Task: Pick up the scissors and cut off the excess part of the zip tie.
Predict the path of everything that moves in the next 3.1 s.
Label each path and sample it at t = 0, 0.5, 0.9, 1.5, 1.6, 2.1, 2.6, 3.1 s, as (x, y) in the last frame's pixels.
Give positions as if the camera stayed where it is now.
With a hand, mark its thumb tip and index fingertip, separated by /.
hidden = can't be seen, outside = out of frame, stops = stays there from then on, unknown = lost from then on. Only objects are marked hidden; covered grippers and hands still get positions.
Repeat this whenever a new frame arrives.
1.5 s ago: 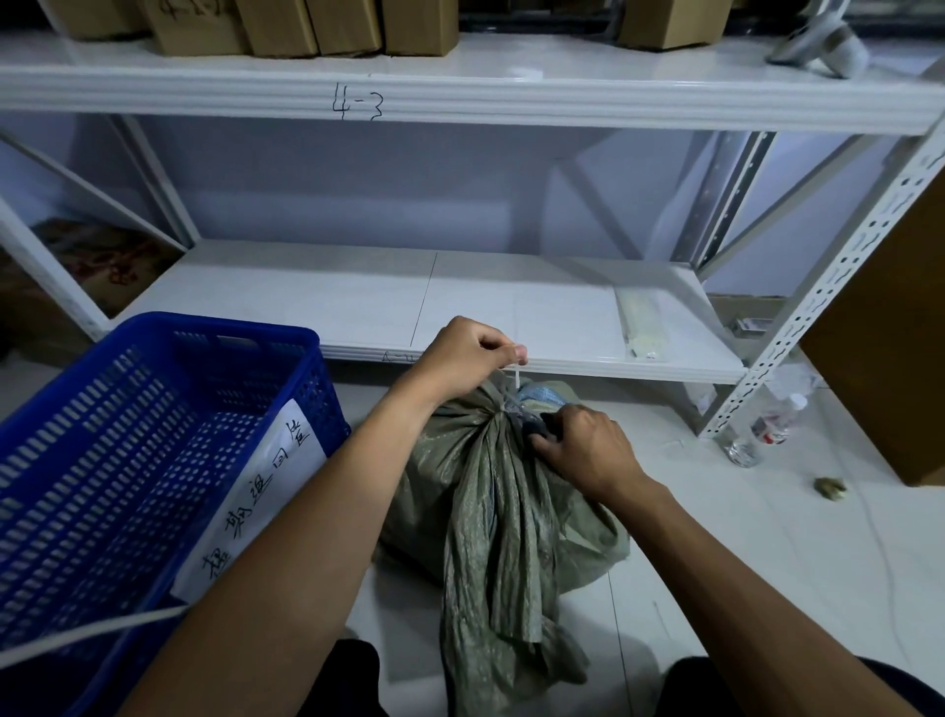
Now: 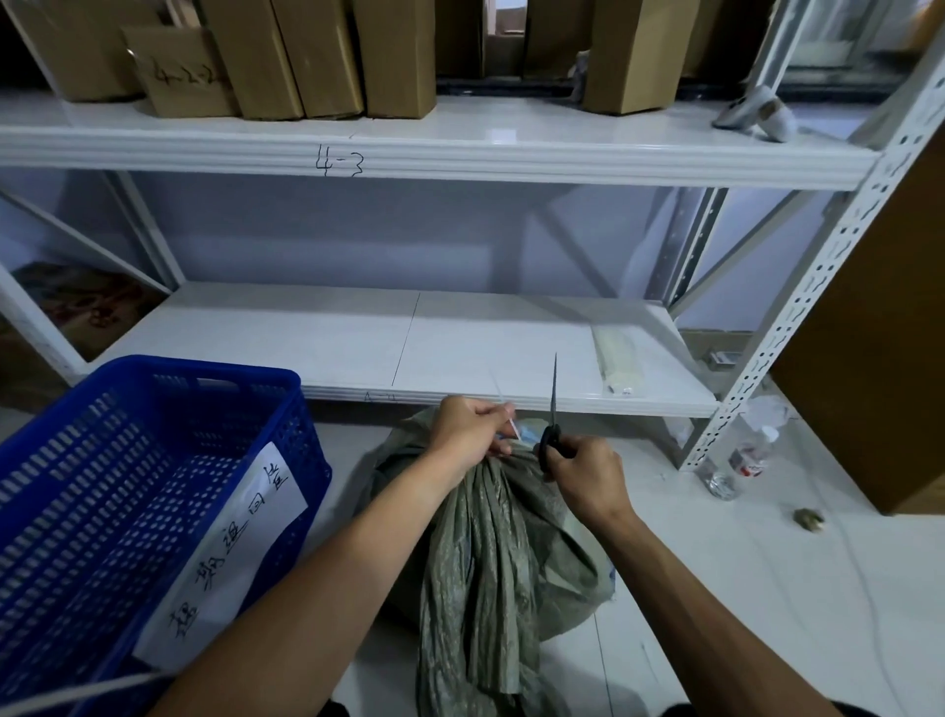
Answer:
black-handled scissors: (552, 421) (521, 412) (524, 393) (519, 391) (514, 388) (517, 383) (518, 379) (509, 371)
green woven bag: (499, 547) (499, 547) (488, 517) (484, 488) (481, 486) (482, 478) stops
left hand: (511, 407)/(517, 418) (527, 407)/(530, 420) (484, 432)/(478, 438) (503, 432)/(483, 438) (500, 431)/(483, 435) (500, 426)/(486, 431) stops
right hand: (546, 446)/(541, 455) (525, 437)/(534, 434) (533, 411)/(544, 405) (527, 402)/(538, 400) (525, 400)/(536, 398) (527, 390)/(538, 386) (529, 385)/(540, 384) (533, 392)/(529, 386)

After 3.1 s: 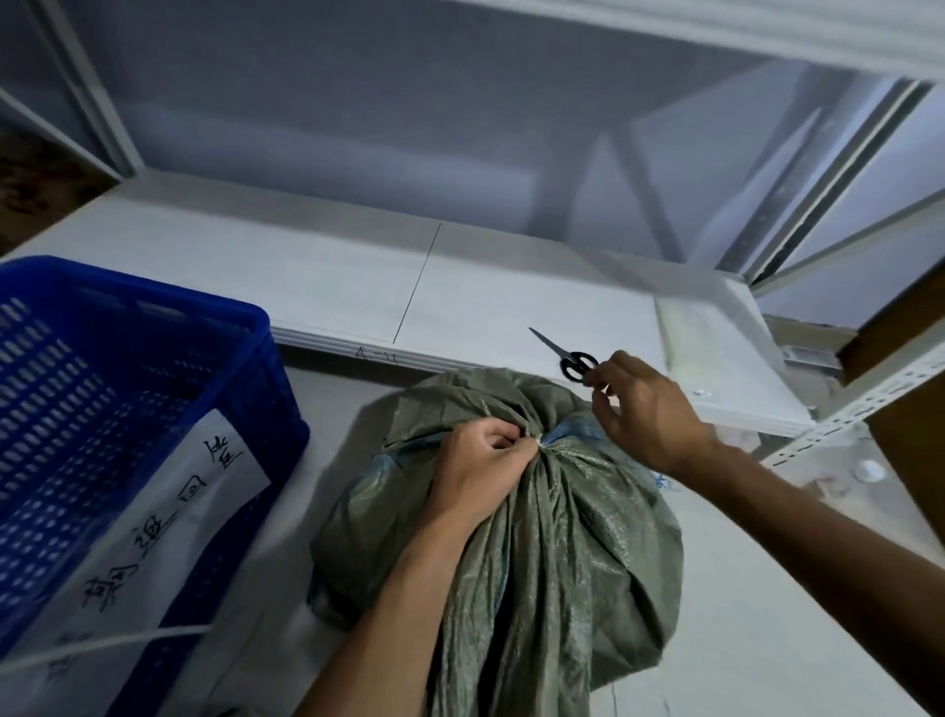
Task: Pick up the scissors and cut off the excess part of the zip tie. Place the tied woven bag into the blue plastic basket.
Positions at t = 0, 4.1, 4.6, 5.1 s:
green woven bag: (517, 525) outside outside outside
left hand: (537, 440)/(530, 439) outside outside outside

